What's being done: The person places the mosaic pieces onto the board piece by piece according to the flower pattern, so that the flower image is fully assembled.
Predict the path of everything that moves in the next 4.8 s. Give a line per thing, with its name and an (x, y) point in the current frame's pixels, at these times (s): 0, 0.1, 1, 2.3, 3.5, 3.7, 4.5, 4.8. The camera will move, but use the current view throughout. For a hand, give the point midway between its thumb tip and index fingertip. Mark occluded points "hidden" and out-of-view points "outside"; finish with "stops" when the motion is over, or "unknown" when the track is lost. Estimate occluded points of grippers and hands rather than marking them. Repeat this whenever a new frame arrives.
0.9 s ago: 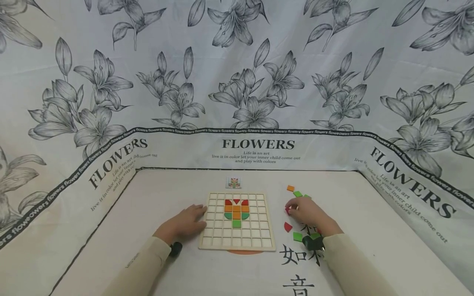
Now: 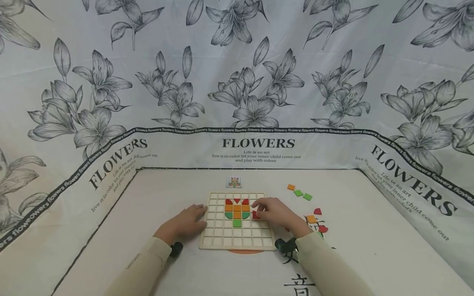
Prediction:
red quarter-circle tile: (256, 215) (252, 214) (231, 220) (227, 223) stops
right hand: (261, 211) (258, 210) (239, 216) (236, 223) (292, 225) (300, 229) (303, 235) (299, 232)

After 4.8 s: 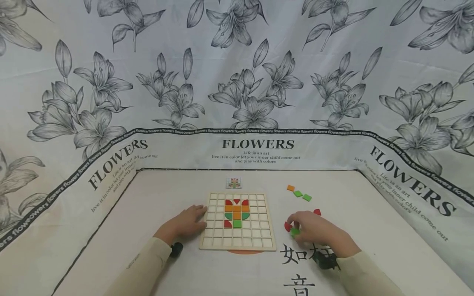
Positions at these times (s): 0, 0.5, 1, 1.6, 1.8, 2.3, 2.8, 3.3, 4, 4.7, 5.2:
green square tile: (295, 231) (276, 226) (257, 221) (231, 221) (225, 222) (218, 222) stops
right hand: (299, 233) (281, 228) (263, 222) (238, 222) (232, 222) (226, 224) (225, 223) (227, 224) (256, 215) (289, 211) (294, 219)

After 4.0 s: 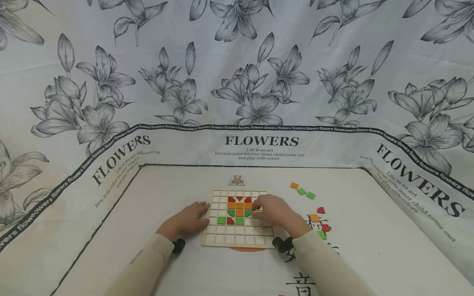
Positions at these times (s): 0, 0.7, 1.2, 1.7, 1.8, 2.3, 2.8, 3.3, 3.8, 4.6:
red quarter-circle tile: (291, 225) (291, 225) (291, 225) (291, 220) (291, 219) (288, 218) (270, 217) (253, 219) (249, 221) (249, 222)
right hand: (259, 213) (293, 210) (298, 217) (294, 224) (293, 224) (291, 221) (278, 215) (261, 216) (257, 217) (256, 220)

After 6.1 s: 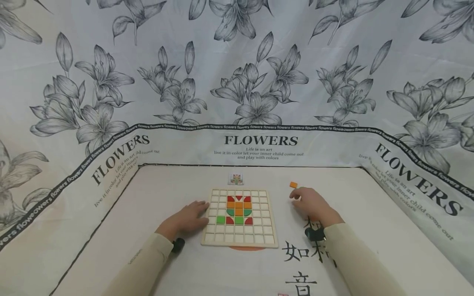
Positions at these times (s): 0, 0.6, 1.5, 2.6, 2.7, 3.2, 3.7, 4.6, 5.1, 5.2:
green square tile: hidden (309, 193) (305, 196) (269, 212) (266, 214) (259, 221) stops
right hand: (298, 200) (316, 195) (312, 197) (275, 212) (273, 214) (265, 220) (264, 221) (277, 216) (298, 209) (303, 208)

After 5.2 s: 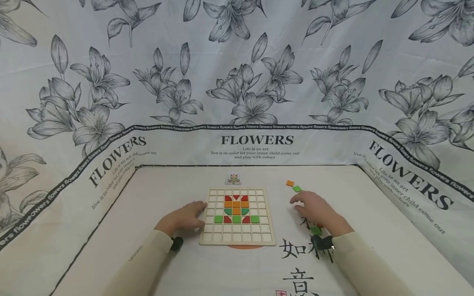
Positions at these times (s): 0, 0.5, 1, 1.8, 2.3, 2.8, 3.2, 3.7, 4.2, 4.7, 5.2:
red quarter-circle tile: hidden hidden (315, 206) (313, 206) (293, 207) (273, 215) (263, 222) (256, 226) stops
right hand: (299, 205) (314, 205) (322, 208) (319, 208) (299, 207) (280, 214) (270, 219) (264, 223) (262, 225) (261, 227) (265, 223)

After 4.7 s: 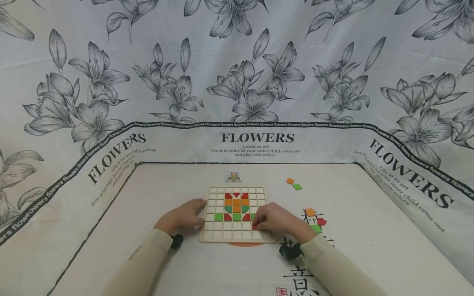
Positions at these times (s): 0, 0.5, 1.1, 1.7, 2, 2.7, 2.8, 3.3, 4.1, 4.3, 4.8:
orange square tile: (310, 211) (310, 211) (309, 212) (308, 212) (307, 210) (287, 207) (281, 208) (259, 219) (247, 226) stops
right hand: (262, 225) (265, 221) (295, 211) (311, 211) (311, 211) (289, 209) (284, 209) (262, 220) (252, 227) stops

